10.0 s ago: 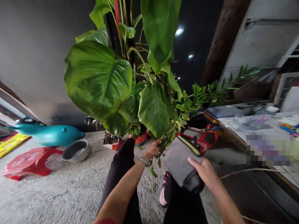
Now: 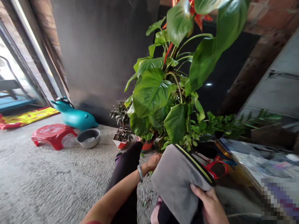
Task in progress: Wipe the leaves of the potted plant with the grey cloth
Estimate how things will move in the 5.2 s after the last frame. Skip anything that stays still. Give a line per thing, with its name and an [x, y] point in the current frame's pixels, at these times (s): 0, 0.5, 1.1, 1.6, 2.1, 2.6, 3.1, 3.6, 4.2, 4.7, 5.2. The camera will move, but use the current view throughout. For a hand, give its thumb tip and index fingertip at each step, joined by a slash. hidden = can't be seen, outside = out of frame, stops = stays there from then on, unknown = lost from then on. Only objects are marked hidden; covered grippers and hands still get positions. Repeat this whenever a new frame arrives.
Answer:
grey cloth with yellow lining: [180, 182] [183, 153] [187, 108] [198, 135] [197, 156] [192, 160] [190, 158] [153, 110] [140, 144] [159, 118] [141, 120]

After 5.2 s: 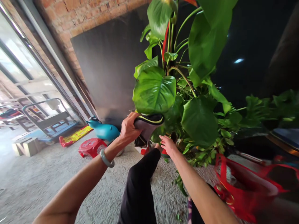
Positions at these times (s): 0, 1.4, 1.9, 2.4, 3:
grey cloth with yellow lining: [148, 126] [159, 133] [157, 140] [164, 148] [165, 149]
left hand: [142, 126]/[144, 119] [147, 131]/[153, 125] [148, 135]/[153, 131] [153, 149]/[159, 146] [158, 153]/[162, 149]
right hand: [159, 136]/[162, 136] [165, 142]/[167, 143] [164, 143]/[167, 145] [167, 142]/[169, 144] [166, 144]/[169, 145]

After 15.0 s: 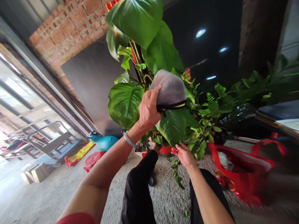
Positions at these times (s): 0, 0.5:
grey cloth with yellow lining: [168, 91] [188, 97]
left hand: [160, 111]/[165, 92] [171, 112]/[180, 94]

